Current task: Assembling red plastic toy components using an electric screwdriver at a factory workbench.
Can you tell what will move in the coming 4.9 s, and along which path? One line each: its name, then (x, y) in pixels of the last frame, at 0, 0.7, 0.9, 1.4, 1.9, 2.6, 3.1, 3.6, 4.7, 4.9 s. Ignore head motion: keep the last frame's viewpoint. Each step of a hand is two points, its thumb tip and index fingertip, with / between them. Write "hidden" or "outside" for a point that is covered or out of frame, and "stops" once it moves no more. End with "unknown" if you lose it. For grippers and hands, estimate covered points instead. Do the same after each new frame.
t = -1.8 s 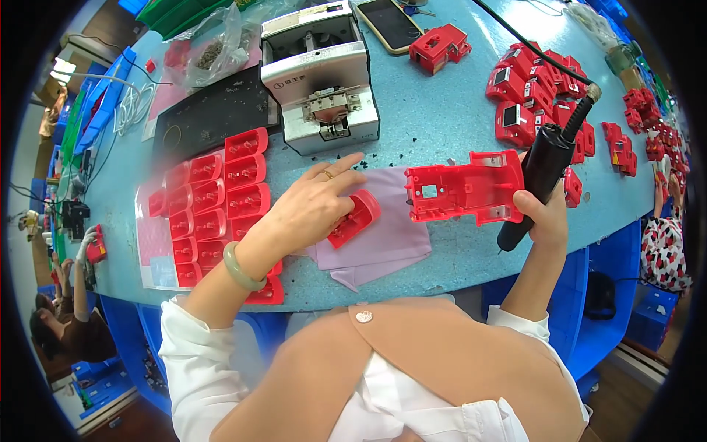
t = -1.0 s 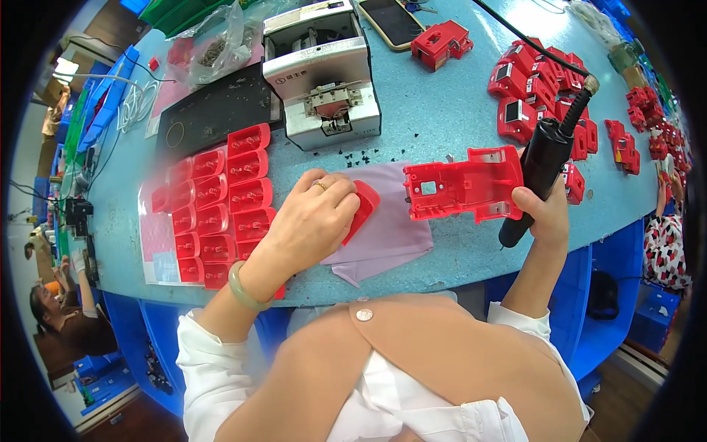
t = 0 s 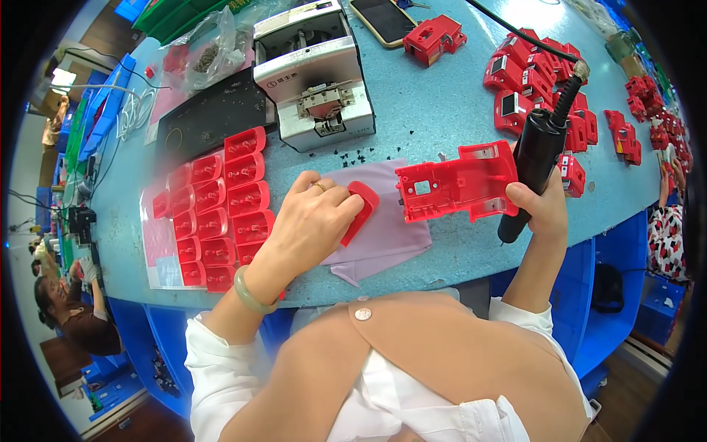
black electric screwdriver: (535, 168) (487, 165) (434, 156) (442, 180) (458, 184) (355, 106) (225, 114) (299, 229) (202, 147) (221, 249)
red toy truck body: (458, 185) (394, 210) (318, 210) (324, 224) (324, 230) (328, 237) (312, 239) hidden (313, 236) (310, 244)
small red plastic cover: (358, 212) (326, 238) hidden hidden hidden hidden hidden hidden hidden hidden
left hand: (346, 214)/(345, 210) (341, 251)/(319, 208) (316, 272)/(274, 229) (319, 271)/(282, 245) (314, 267)/(282, 239) (306, 268)/(285, 229) (296, 270)/(272, 233) unknown
right hand: (503, 189)/(507, 155) (446, 210)/(444, 161) (392, 205)/(386, 153) (405, 204)/(401, 164) (424, 200)/(425, 156) (304, 97)/(304, 39) (202, 145)/(199, 100) (265, 234)/(262, 205) (188, 162)/(180, 117) (217, 247)/(200, 202)

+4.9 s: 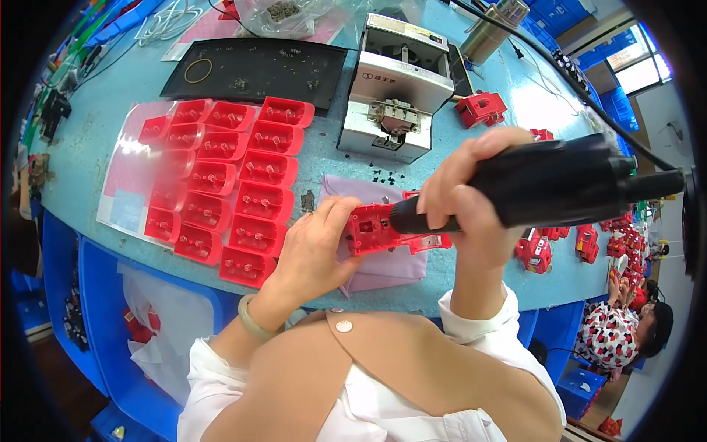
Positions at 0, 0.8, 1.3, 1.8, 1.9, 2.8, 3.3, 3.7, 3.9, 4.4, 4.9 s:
black electric screwdriver: (525, 190) (470, 201) (493, 59) (547, 157) (574, 147) (509, 176) (450, 193) (484, 197) (631, 201) (538, 225) (540, 227)
red toy truck body: (395, 228) (379, 229) (403, 220) (400, 231) (402, 228) (389, 233) (373, 240) (360, 245) (398, 224) (92, 160) (74, 173)
left hand: (358, 250)/(358, 205) (367, 249)/(368, 203) (362, 249)/(361, 202) (365, 253)/(365, 206) (365, 255)/(365, 206) (361, 253)/(367, 205) (367, 251)/(366, 206) (376, 257)/(375, 212) (364, 256)/(358, 200) (66, 187)/(85, 175) (110, 134)/(102, 113)
right hand: (464, 184)/(490, 133) (388, 223)/(412, 193) (437, 54)/(453, 25) (460, 155)/(476, 101) (516, 133)/(537, 83) (421, 184)/(452, 142) (372, 209)/(391, 176) (408, 229)/(432, 190) (609, 182)/(620, 147) (536, 251)/(544, 227) (537, 258)/(546, 236)

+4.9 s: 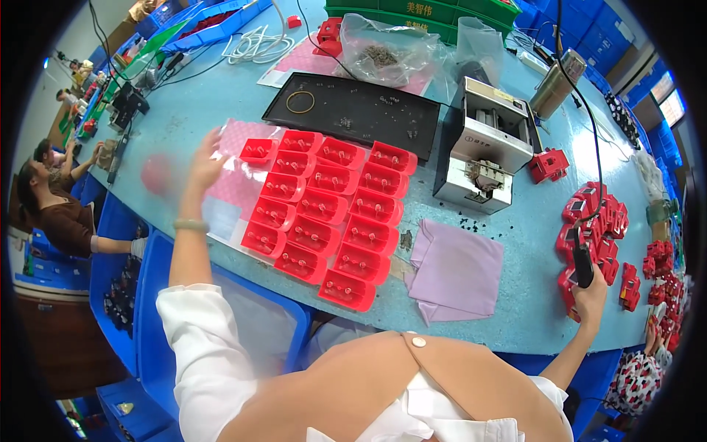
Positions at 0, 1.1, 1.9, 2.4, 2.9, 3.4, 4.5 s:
black electric screwdriver: (582, 263) (581, 236) (606, 227) (570, 154) (565, 160) (585, 217) (564, 161)
red toy truck body: (570, 291) (524, 232) (510, 252) (510, 247) (505, 252) (498, 252) (505, 248)
left hand: (227, 149)/(218, 127) (491, 263)/(499, 214) (472, 263)/(492, 232) (473, 267)/(487, 232) (468, 272)/(480, 236) stops
right hand: (579, 288)/(586, 270) (551, 252)/(562, 219) (585, 228)/(599, 204) (548, 143)/(560, 126) (536, 151)/(548, 132) (551, 213)/(567, 182) (536, 155)/(550, 134)

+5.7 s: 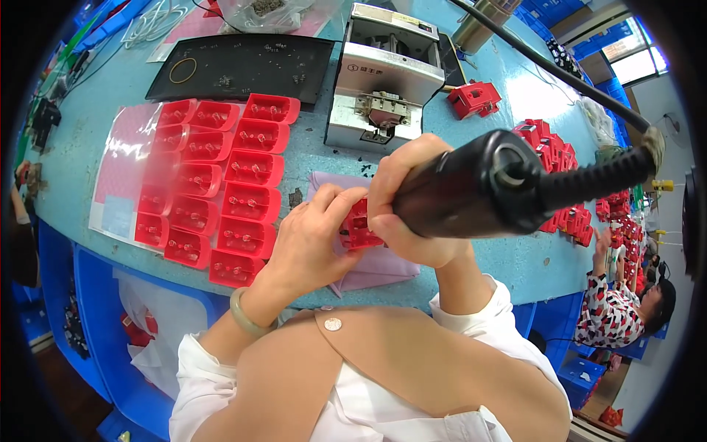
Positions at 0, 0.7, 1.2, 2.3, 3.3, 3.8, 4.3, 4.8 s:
black electric screwdriver: (464, 190) (488, 74) (457, 183) (518, 154) (554, 171) (548, 211) (550, 192) (515, 71)
red toy truck body: (365, 225) (382, 217) (354, 230) (97, 126) (54, 170) stops
red toy truck body: (508, 198) (508, 198) (508, 198) (508, 198) (475, 171) (448, 198) (402, 218) (398, 216)
small red plastic cover: (151, 231) (151, 231) (151, 231) (151, 231) (134, 240) (364, 218) hidden hidden
left hand: (357, 246)/(363, 198) (346, 246)/(340, 195) (355, 250)/(345, 200) (82, 160)/(99, 147) (118, 263)/(113, 259) (348, 242)/(351, 205) (357, 240)/(380, 186) (355, 240)/(369, 188)
right hand: (376, 209)/(400, 164) (421, 61)/(440, 17) (352, 203)/(383, 156) (509, 166)/(523, 150) (517, 170)/(530, 143) (507, 233)/(519, 182) (513, 193)/(528, 158) (470, 50)/(491, 27)

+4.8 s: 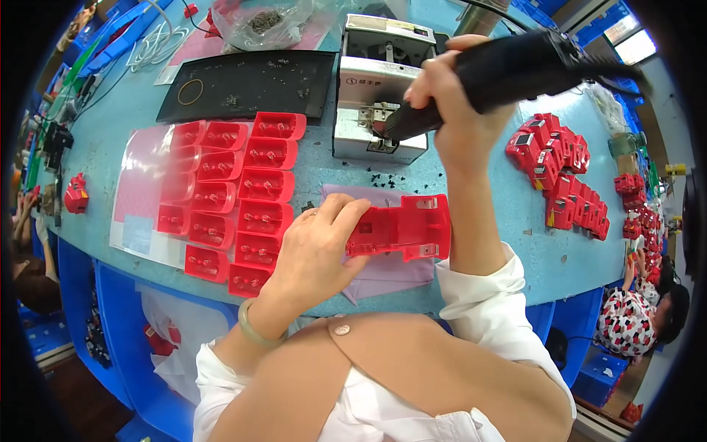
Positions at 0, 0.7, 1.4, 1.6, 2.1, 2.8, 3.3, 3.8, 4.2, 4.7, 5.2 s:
black electric screwdriver: (492, 80) (498, 107) (495, 194) (461, 193) (501, 189) (489, 193) (451, 189) (498, 140) (469, 97) (419, 193) (393, 226)
red toy truck body: (398, 229) (397, 226) (392, 224) (388, 225) (396, 222) (394, 224) (387, 228) (401, 220) (401, 221) (365, 233) (386, 232)
left hand: (357, 254)/(364, 207) (353, 255)/(355, 211) (348, 251)/(351, 207) (350, 253)/(351, 209) (353, 247)/(354, 203) (353, 252)/(351, 208) (358, 249)/(354, 206) (356, 250)/(355, 206) (356, 251)/(345, 203) (360, 255)/(346, 210) (354, 255)/(345, 212)
right hand: (442, 65)/(462, 35) (430, 86)/(455, 49) (419, 195)/(451, 142) (391, 194)/(416, 160) (408, 209)/(433, 157) (420, 188)/(447, 122) (364, 203)/(383, 168) (424, 137)/(443, 100) (398, 106)/(414, 57) (339, 215)/(355, 178) (323, 248)/(328, 219)

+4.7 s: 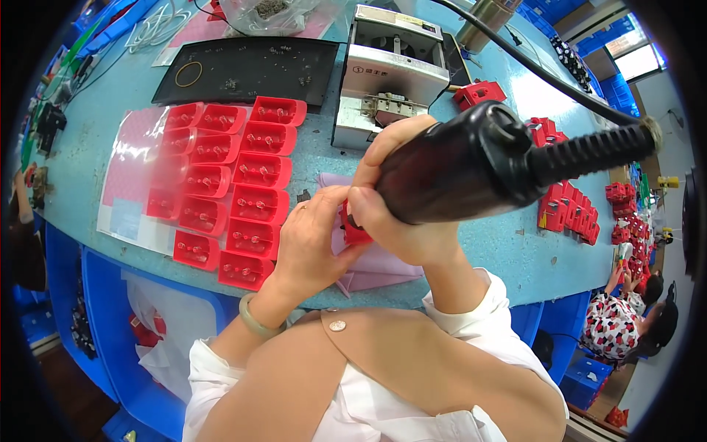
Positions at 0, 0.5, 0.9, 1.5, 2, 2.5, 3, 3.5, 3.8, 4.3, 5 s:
black electric screwdriver: (442, 171) (416, 203) (518, 81) (492, 102) (560, 146) (593, 248) (556, 332) (574, 213) (589, 201) (609, 160) (572, 141)
red toy truck body: (359, 223) (382, 222) (403, 220) (76, 172) (57, 176) stops
red toy truck body: hidden (536, 154) (497, 124) (475, 109) (517, 119) (546, 192) (442, 239) (421, 219) (406, 222) (405, 210) (392, 213)
small red plastic cover: (165, 204) (165, 204) (165, 204) (165, 204) (146, 224) (369, 274) (383, 365) hidden hidden hidden hidden
left hand: (361, 242)/(351, 192) (356, 241)/(351, 194) (299, 256)/(287, 196) (61, 184)/(75, 179) (117, 258)/(112, 255) (325, 304)/(318, 299) (428, 364)/(414, 256) (360, 252)/(381, 187) (354, 243)/(382, 190) (357, 236)/(379, 180) (346, 239)/(363, 185)
right hand: (352, 191)/(376, 150) (335, 225)/(346, 190) (493, 76)/(508, 69) (475, 105)/(491, 96) (529, 129)/(542, 102) (567, 257)/(590, 175) (462, 352)/(540, 246) (516, 226)/(548, 156) (551, 206)/(567, 135) (599, 142)/(605, 87) (506, 122)/(520, 64)

